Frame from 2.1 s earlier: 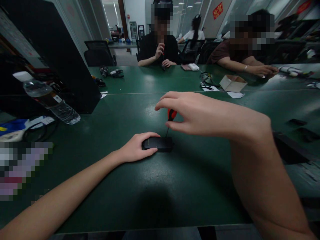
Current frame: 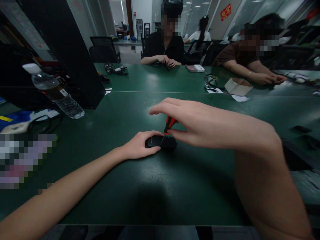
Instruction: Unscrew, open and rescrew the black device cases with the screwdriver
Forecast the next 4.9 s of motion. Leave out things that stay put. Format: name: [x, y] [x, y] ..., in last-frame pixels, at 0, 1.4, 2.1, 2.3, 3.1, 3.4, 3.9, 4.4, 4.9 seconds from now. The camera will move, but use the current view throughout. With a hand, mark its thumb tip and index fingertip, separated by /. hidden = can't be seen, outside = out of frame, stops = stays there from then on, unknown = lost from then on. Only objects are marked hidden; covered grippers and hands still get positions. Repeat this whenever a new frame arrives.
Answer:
orange and black screwdriver: [168, 127] [167, 131] [164, 127] [162, 129] [146, 128] [159, 126] [208, 134] [207, 138] [206, 140]
flat black case lid: [161, 141] [161, 141] [166, 141] [166, 141] [168, 143] [167, 143] [165, 142] [161, 145] [162, 148]
left hand: [160, 149]/[163, 137] [161, 150]/[163, 137] [162, 144]/[164, 146] [162, 143]/[164, 146] [162, 145]/[165, 146] [162, 146]/[166, 144] [157, 139]/[167, 137] [163, 153]/[164, 140] [171, 158]/[170, 144]
right hand: [168, 128]/[150, 118] [169, 130]/[155, 134] [152, 128]/[153, 121] [162, 125]/[161, 125] [150, 135]/[141, 113] [155, 132]/[152, 126] [208, 128]/[214, 132] [210, 129]/[215, 135] [207, 131]/[213, 137]

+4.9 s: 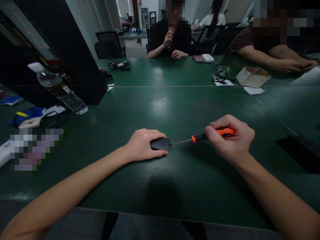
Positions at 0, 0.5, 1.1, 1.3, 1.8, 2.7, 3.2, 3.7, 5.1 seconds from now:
orange and black screwdriver: [202, 137] [195, 130] [201, 143] [197, 145] [190, 134] [186, 147] [182, 142] [175, 135] [168, 134]
left hand: [167, 153]/[168, 140] [167, 153]/[166, 140] [168, 153]/[167, 140] [168, 153]/[167, 140] [168, 153]/[167, 140] [168, 152]/[166, 139] [166, 152]/[166, 138] [162, 151]/[164, 138] [157, 150]/[161, 136]
right hand: [204, 128]/[210, 134] [192, 119]/[201, 123] [200, 145]/[205, 144] [199, 151]/[198, 147] [184, 136]/[195, 138] [185, 146]/[207, 157] [177, 146]/[185, 143] [172, 139]/[172, 132] [171, 141]/[164, 137]

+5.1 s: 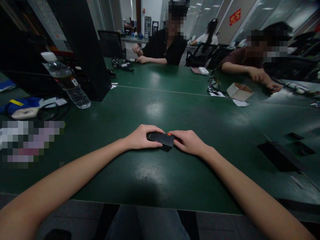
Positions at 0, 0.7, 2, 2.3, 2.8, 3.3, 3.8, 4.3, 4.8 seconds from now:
left hand: [162, 146]/[165, 134] [162, 146]/[165, 133] [146, 144]/[158, 132] [147, 143]/[158, 133] [147, 143]/[159, 133] [147, 143]/[158, 133] [146, 144]/[158, 133] [151, 137]/[157, 130] [153, 137]/[158, 130]
right hand: [173, 140]/[167, 136] [172, 137]/[167, 133] [173, 138]/[168, 135] [173, 138]/[168, 135] [173, 138]/[168, 135] [174, 138]/[169, 135] [173, 137]/[167, 134] [176, 134]/[171, 131] [175, 144]/[166, 134]

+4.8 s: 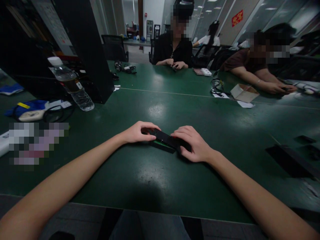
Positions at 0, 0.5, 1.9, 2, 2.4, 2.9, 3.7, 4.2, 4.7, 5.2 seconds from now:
black device case with green circuit board: [163, 146] [164, 142] [249, 126] [245, 127] [255, 126] stops
flat black case lid: [162, 137] [163, 133] [159, 125] [161, 126] [167, 136] [266, 107] [253, 122] [259, 125] stops
black device case: [291, 161] [291, 161] [291, 161] [291, 161] [291, 161] [291, 161] [291, 161] [291, 161] [291, 161] [277, 155]
left hand: [157, 139]/[161, 133] [158, 133]/[160, 131] [155, 121]/[154, 121] [156, 122]/[156, 122] [165, 135]/[166, 134] [163, 132]/[166, 129] [163, 135]/[167, 135] [163, 135]/[166, 136] [163, 135]/[166, 136] [161, 138]/[160, 140]
right hand: [179, 147]/[170, 137] [177, 139]/[171, 137] [244, 121]/[258, 125] [238, 116]/[246, 119] [173, 136]/[172, 139] [255, 116]/[257, 115] [253, 125]/[256, 125] [271, 117]/[269, 117] [240, 111]/[241, 111] [278, 164]/[302, 165]

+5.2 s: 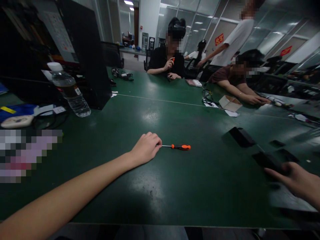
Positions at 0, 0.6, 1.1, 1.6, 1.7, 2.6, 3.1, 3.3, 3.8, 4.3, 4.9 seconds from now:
orange and black screwdriver: [176, 147] [176, 147] [190, 137] [185, 119] [184, 119] [182, 123] [181, 121] [180, 121] [180, 122] [180, 127] [170, 132]
black device case: [271, 163] [168, 143] [166, 147] [167, 144] [167, 144] [167, 145] [167, 145] [168, 145] [168, 147] [166, 146] [164, 147]
left hand: [161, 146]/[160, 147] [164, 154]/[163, 155] [164, 145]/[166, 142] [165, 146]/[166, 140] [165, 146]/[166, 140] [165, 146]/[166, 140] [166, 147]/[166, 140] [166, 148]/[166, 141] [166, 149]/[167, 142] [163, 151]/[163, 141] [164, 152]/[164, 142]
right hand: [264, 169]/[282, 169] [171, 149]/[172, 144] [193, 136]/[191, 134] [182, 113]/[187, 116] [180, 114]/[184, 117] [180, 118]/[182, 121] [176, 114]/[182, 116] [175, 112]/[181, 115] [176, 114]/[179, 115] [181, 127]/[171, 123] [171, 129]/[171, 132]

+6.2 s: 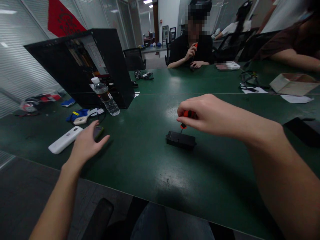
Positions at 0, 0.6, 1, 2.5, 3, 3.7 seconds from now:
orange and black screwdriver: [184, 124] [183, 126] [184, 124] [222, 135] [201, 135] [194, 135]
left hand: [108, 135]/[99, 122] [182, 148]/[184, 132] [179, 145]/[180, 135] [188, 148]/[186, 137] [187, 148]/[186, 137] [177, 143]/[178, 133]
right hand: [180, 121]/[181, 121] [177, 120]/[178, 121] [183, 125]/[176, 126] [222, 125]/[235, 137] [198, 128]/[204, 136] [194, 137]/[189, 135]

